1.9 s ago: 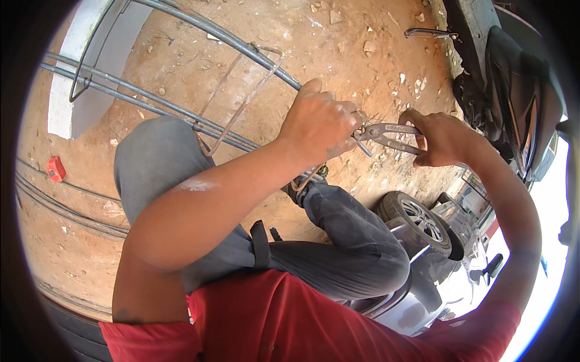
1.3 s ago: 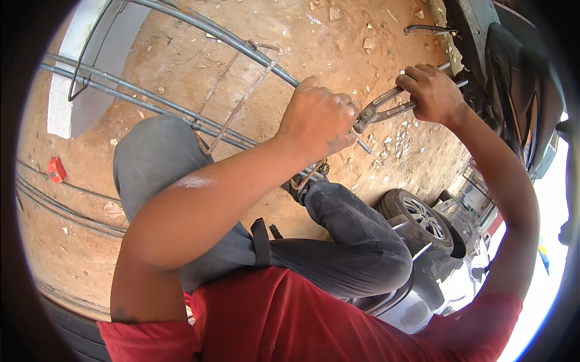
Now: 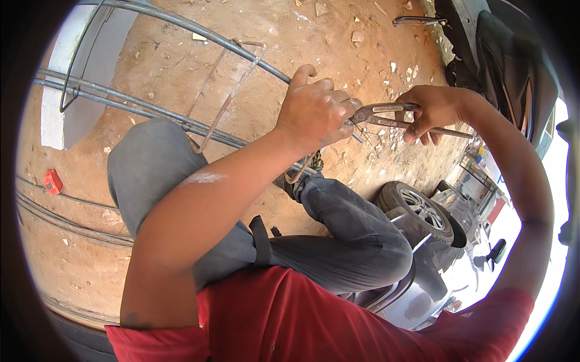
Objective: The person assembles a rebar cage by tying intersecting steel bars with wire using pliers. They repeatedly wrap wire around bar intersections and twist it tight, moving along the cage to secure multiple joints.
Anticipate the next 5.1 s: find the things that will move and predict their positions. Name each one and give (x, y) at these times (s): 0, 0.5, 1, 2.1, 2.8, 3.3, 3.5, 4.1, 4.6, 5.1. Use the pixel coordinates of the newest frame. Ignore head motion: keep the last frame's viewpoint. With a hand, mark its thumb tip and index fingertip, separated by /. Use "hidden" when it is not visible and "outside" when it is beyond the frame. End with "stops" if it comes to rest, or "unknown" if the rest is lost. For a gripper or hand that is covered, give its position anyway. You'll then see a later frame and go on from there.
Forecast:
long metal pliers: (401, 117) (398, 101) (398, 110) (413, 140) (375, 137) (272, 99) (281, 86) (331, 66) (366, 65) (344, 78)
short wire offcut: hidden (361, 126) hidden (353, 118) (337, 53) (216, 21) (231, 18) hidden hidden hidden
left hand: (349, 120)/(351, 106) (347, 124)/(349, 104) (347, 128)/(351, 97) (349, 138)/(358, 95) (365, 16)/(375, 32) outside outside outside/(290, 7) outside (362, 48)/(371, 65)
right hand: (421, 140)/(415, 129) (443, 95)/(438, 76) (446, 118)/(445, 110) (443, 173)/(451, 172) (394, 189)/(372, 184) (308, 192)/(288, 169) (313, 191)/(298, 160) (349, 172)/(328, 160) (381, 175)/(365, 189) (365, 173)/(346, 177)

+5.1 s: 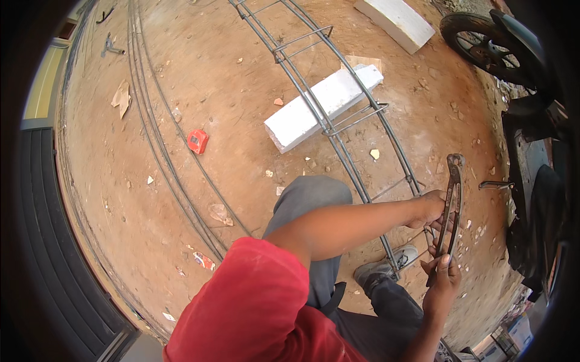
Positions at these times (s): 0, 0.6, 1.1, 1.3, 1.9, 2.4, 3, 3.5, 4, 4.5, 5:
long metal pliers: (450, 213) (446, 212) (460, 232) (485, 240) (483, 221) (476, 276) (493, 303) (504, 325) (564, 207) hidden hidden
short wire offcut: hidden hidden (440, 199) (440, 201) (438, 183) (516, 234) hidden hidden hidden hidden hidden
left hand: (459, 202)/(459, 212) (458, 207)/(450, 210) (450, 206)/(447, 207) (447, 207)/(446, 208) (440, 180)/(436, 169) (529, 243)/(517, 196) (212, 359)/(212, 349) unknown
right hand: (447, 254)/(434, 261) (429, 260)/(424, 264) (436, 267)/(426, 276) (456, 278)/(446, 278) (464, 264)/(462, 262) (454, 306)/(447, 305) outside (479, 360)/(479, 356) unknown

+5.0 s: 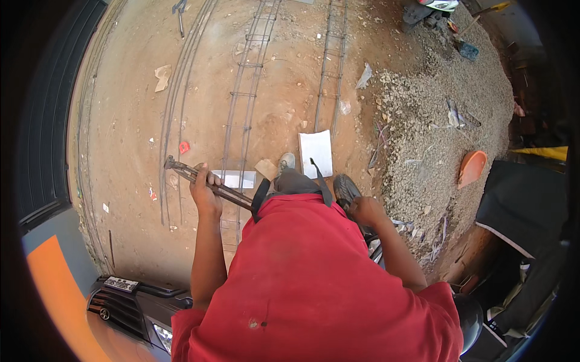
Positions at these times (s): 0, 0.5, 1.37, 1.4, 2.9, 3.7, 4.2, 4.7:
long metal pliers: (207, 182) (247, 264) (225, 189) (227, 189) hidden hidden hidden hidden
long thin tie wire: hidden hidden hidden hidden (298, 79) (247, 174) (253, 169) (242, 186)
left hand: (204, 165)/(205, 166) (242, 253)/(242, 257) (233, 182)/(228, 185) (234, 181)/(230, 184) (281, 213)/(284, 215) (245, 206)/(241, 210) (256, 196)/(252, 199) (232, 235)/(232, 237)
right hand: (349, 209)/(355, 209) (378, 207)/(379, 203) (358, 131)/(359, 128) (355, 129)/(356, 127) (318, 53)/(314, 51) (250, 144)/(248, 143) (258, 143)/(259, 142) (251, 147)/(251, 144)

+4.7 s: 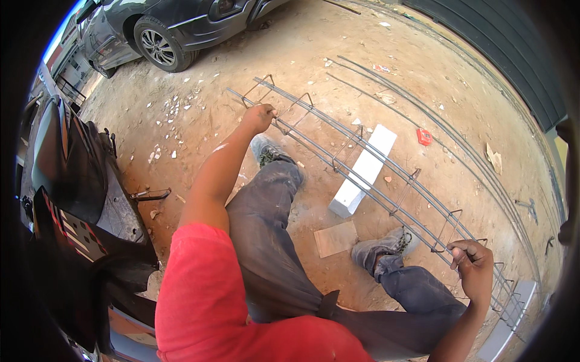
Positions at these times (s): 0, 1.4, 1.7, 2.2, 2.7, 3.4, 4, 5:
long thin tie wire: (362, 181) (289, 155) (287, 154) (283, 155) (282, 153) (283, 152) (282, 147) (283, 139)
left hand: (274, 113)/(271, 112) (286, 130)/(283, 121) (286, 131)/(286, 118) (286, 131)/(288, 119) (288, 127)/(287, 122) (291, 130)/(287, 118) (293, 125)/(292, 117) (288, 110)/(287, 120)
right hand: (452, 246)/(450, 247) (290, 140)/(290, 139) (289, 138)/(294, 134) (284, 139)/(287, 133) (282, 136)/(292, 131) (288, 138)/(291, 134) (284, 136)/(288, 136) (277, 134)/(283, 132)

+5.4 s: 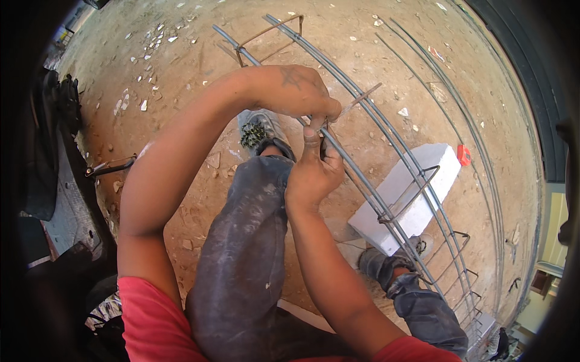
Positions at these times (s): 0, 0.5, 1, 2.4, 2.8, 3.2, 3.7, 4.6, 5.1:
long thin tie wire: (323, 145) (317, 147) (316, 148) (313, 147) (312, 149) (312, 148) (315, 152) (323, 160) (329, 191)
left hand: (329, 112)/(310, 118) (307, 128)/(297, 130) (300, 145)/(291, 140) (304, 125)/(304, 126) (311, 118)/(314, 120) (320, 116)/(319, 117) (320, 115)/(318, 111) (310, 140)/(315, 121) (309, 148)/(317, 124)
right hand: (307, 126)/(316, 122) (303, 131)/(318, 121) (304, 131)/(314, 121) (301, 138)/(307, 138) (319, 148)/(319, 136) (313, 151)/(319, 133) (317, 161)/(313, 129) (313, 156)/(314, 138) (324, 167)/(319, 162)

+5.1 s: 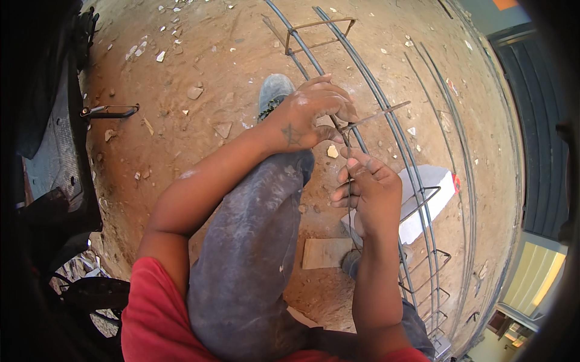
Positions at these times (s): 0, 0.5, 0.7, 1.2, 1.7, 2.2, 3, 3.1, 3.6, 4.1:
long thin tie wire: (349, 186) (355, 191) (355, 189) (362, 189) (361, 183) (364, 180) (383, 177) (383, 176) (438, 151) (439, 155)
left hand: (339, 140)/(354, 121) (339, 132)/(349, 115) (341, 130)/(350, 119) (344, 135)/(351, 123) (344, 138)/(350, 122) (338, 127)/(349, 119) (339, 135)/(348, 117) (344, 134)/(345, 115) (357, 118)/(349, 106) (372, 121)/(355, 105)
right hand: (351, 162)/(343, 156) (345, 152)/(344, 143) (350, 155)/(346, 144) (356, 155)/(349, 144) (362, 136)/(367, 110) (348, 138)/(358, 121) (347, 126)/(359, 125) (348, 125)/(358, 123) (361, 148)/(356, 127) (355, 163)/(349, 130)

